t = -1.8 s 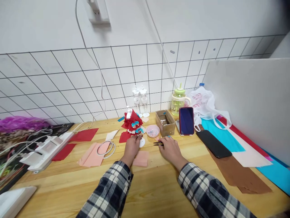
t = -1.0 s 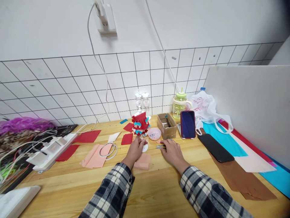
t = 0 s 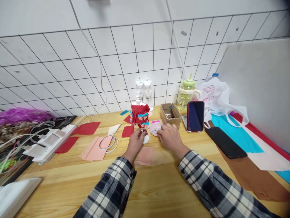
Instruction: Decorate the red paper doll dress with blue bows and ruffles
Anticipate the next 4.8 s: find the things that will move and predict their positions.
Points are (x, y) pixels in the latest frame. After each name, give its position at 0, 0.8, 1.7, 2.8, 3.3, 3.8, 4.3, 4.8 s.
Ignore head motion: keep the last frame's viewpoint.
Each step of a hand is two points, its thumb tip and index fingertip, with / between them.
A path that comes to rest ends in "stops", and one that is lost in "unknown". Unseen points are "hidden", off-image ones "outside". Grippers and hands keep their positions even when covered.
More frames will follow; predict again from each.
left hand: (146, 132)/(146, 132) (147, 131)/(148, 133) (148, 134)/(149, 132) (151, 157)/(155, 156) (151, 159)/(152, 156) (151, 158)/(152, 155) (144, 150)/(144, 148) (150, 139)/(151, 138)
right hand: (158, 134)/(159, 136) (155, 132)/(157, 132) (156, 132)/(156, 131) (153, 156)/(150, 147) (153, 157)/(149, 156) (153, 156)/(151, 156) (155, 152)/(153, 149) (154, 128)/(152, 126)

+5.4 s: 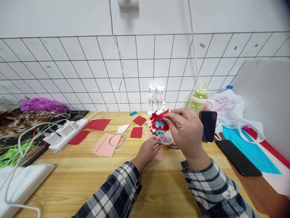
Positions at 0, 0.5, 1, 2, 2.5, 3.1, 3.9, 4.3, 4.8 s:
left hand: (162, 146)/(163, 146) (161, 146)/(163, 148) (161, 147)/(162, 148) (157, 147)/(157, 146) (159, 156)/(158, 156) (160, 157)/(160, 156) (160, 153)/(161, 152) (166, 144)/(167, 143) (166, 146)/(166, 144)
right hand: (167, 117)/(164, 116) (167, 118)/(164, 117) (167, 119)/(162, 117) (167, 151)/(165, 146) (163, 157)/(159, 156) (164, 156)/(161, 155) (170, 145)/(167, 144) (170, 115)/(168, 113) (168, 116)/(166, 113)

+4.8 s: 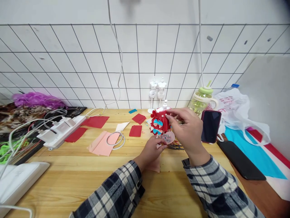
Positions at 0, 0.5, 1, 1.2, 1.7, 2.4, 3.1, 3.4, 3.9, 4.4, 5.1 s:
small mannequin in red paper dress with blue bows: (160, 121) (161, 121) (161, 122) (161, 122) (158, 121) (175, 127) (159, 118) (150, 117) (150, 120) stops
left hand: (166, 146)/(166, 144) (166, 146)/(166, 145) (166, 147)/(167, 147) (165, 148)/(166, 147) (161, 144)/(162, 142) (158, 143)/(159, 143) (158, 148)/(160, 147) (151, 145)/(153, 145) (153, 145)/(154, 144) (147, 142)/(151, 140) (152, 147)/(155, 143)
right hand: (170, 115)/(167, 112) (174, 116)/(169, 113) (172, 117)/(166, 115) (171, 117)/(166, 113) (174, 125)/(170, 121) (161, 140)/(159, 139) outside outside (169, 131)/(166, 129) (158, 147)/(155, 144) (159, 144)/(157, 143)

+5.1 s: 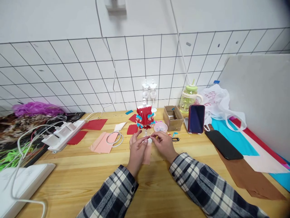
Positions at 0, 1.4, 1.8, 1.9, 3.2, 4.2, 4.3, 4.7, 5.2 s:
small mannequin in red paper dress with blue bows: (145, 117) (150, 121) (151, 121) (151, 121) (148, 120) stops
right hand: (152, 137)/(151, 137) (156, 115)/(152, 115) (157, 113)/(154, 113) (157, 113)/(154, 113) (163, 129)/(163, 129) (162, 127)/(161, 126) (162, 125)/(161, 124) (163, 125)/(161, 124) (161, 115)/(160, 114)

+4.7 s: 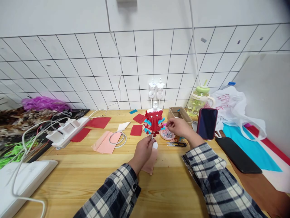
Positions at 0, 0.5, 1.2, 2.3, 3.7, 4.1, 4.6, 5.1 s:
right hand: (169, 128)/(167, 127) (169, 118)/(168, 116) (180, 109)/(175, 115) (169, 133)/(167, 132) (167, 129)/(166, 130) (171, 133)/(169, 132) (168, 131)/(166, 129) (168, 132)/(165, 130)

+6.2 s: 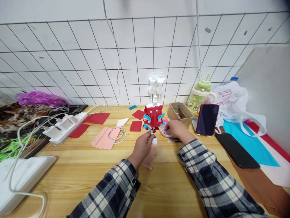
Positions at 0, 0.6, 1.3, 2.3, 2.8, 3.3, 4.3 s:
right hand: (169, 132)/(166, 131) (167, 133)/(165, 133) (169, 129)/(167, 129) (170, 131)/(169, 130) (171, 125)/(170, 125) (172, 111)/(171, 110) (165, 112)/(161, 110)

